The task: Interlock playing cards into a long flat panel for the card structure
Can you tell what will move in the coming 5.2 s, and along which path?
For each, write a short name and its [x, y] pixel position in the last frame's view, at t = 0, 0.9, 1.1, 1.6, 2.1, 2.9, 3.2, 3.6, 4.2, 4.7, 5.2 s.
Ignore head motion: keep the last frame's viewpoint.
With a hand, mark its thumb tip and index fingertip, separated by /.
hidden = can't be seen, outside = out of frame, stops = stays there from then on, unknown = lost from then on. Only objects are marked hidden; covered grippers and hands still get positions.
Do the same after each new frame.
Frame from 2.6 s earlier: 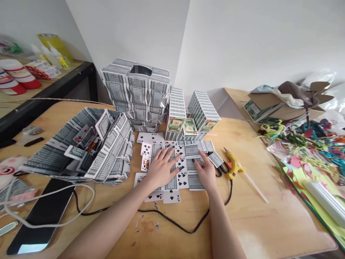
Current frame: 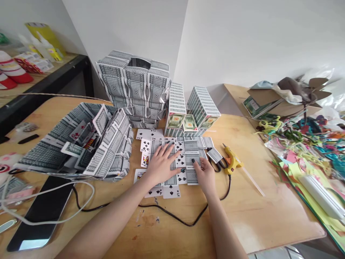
right hand: [194, 161]/[195, 159] [200, 163]/[201, 165] [198, 163]/[199, 166] [197, 160]/[196, 160] [197, 161]/[196, 161] [196, 161]/[196, 161] [196, 161]/[195, 161] [195, 160]/[193, 156] [196, 161]/[199, 150] stops

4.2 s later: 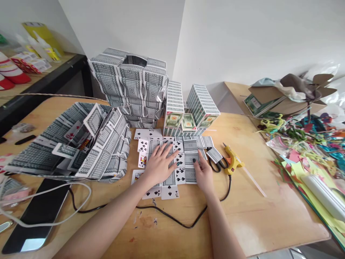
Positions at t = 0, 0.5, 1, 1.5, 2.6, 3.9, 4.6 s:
wide woven card panel with face-up flaps: hidden [160, 166] [159, 166] [159, 167] [154, 169] stops
strip of interlocked gray-backed cards: [192, 161] [192, 161] [191, 161] [190, 162] [185, 161] stops
right hand: [195, 161]/[198, 150] [195, 162]/[198, 150] [195, 161]/[197, 150] [194, 162]/[195, 151] [185, 148]/[187, 149] [185, 150]/[188, 139] [185, 150]/[187, 139]

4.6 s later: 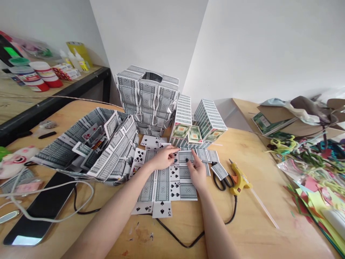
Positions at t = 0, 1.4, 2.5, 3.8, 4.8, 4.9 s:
strip of interlocked gray-backed cards: [187, 175] [186, 174] [190, 173] [179, 172] [177, 173] [175, 174]
left hand: [175, 160]/[182, 150] [173, 154]/[178, 154] [172, 172]/[174, 158] stops
right hand: [189, 161]/[193, 151] [187, 160]/[189, 149] [192, 166]/[194, 152] [178, 168]/[182, 150] [177, 174]/[179, 172] [177, 176]/[177, 172]

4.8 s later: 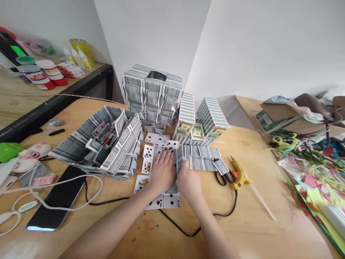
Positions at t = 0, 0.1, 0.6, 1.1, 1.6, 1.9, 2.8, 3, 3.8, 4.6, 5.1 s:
wide woven card panel with face-up flaps: [161, 174] [161, 174] [161, 172] [162, 171] [162, 171] [166, 180] [171, 172] [168, 172] [164, 169] [165, 171] [167, 170]
strip of interlocked gray-backed cards: [180, 168] [178, 169] [177, 168] [178, 171] [178, 170] [182, 166] [157, 158] [152, 160] [143, 165] [146, 166] [146, 164]
strip of interlocked gray-backed cards: [198, 163] [198, 163] [198, 163] [198, 163] [198, 163] [198, 163] [208, 163] [207, 164] [202, 160] [197, 174] [197, 172]
left hand: [173, 166]/[174, 154] [173, 167]/[174, 154] [173, 162]/[176, 154] [180, 149]/[183, 142] [180, 149]/[183, 145] [175, 151]/[182, 143] [155, 162]/[153, 161] [149, 168]/[148, 161] [167, 186]/[171, 170] [176, 180]/[179, 167] [173, 181]/[179, 176]
right hand: [180, 170]/[182, 168] [180, 171]/[180, 167] [178, 171]/[179, 159] [175, 182]/[178, 165] [174, 183]/[180, 162] [185, 177]/[181, 164] [206, 167]/[199, 162] [203, 170]/[196, 162] [217, 164]/[210, 163] [199, 166]/[198, 159] [199, 161]/[197, 158]

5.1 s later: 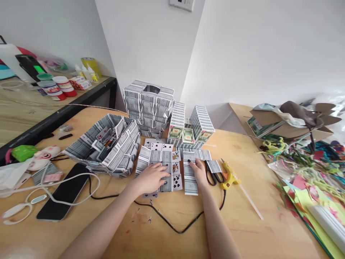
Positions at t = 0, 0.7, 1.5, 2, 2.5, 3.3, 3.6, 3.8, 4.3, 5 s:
left hand: [166, 179]/[172, 176] [173, 177]/[178, 166] unknown
right hand: [190, 162]/[189, 160] [190, 163]/[192, 155] stops

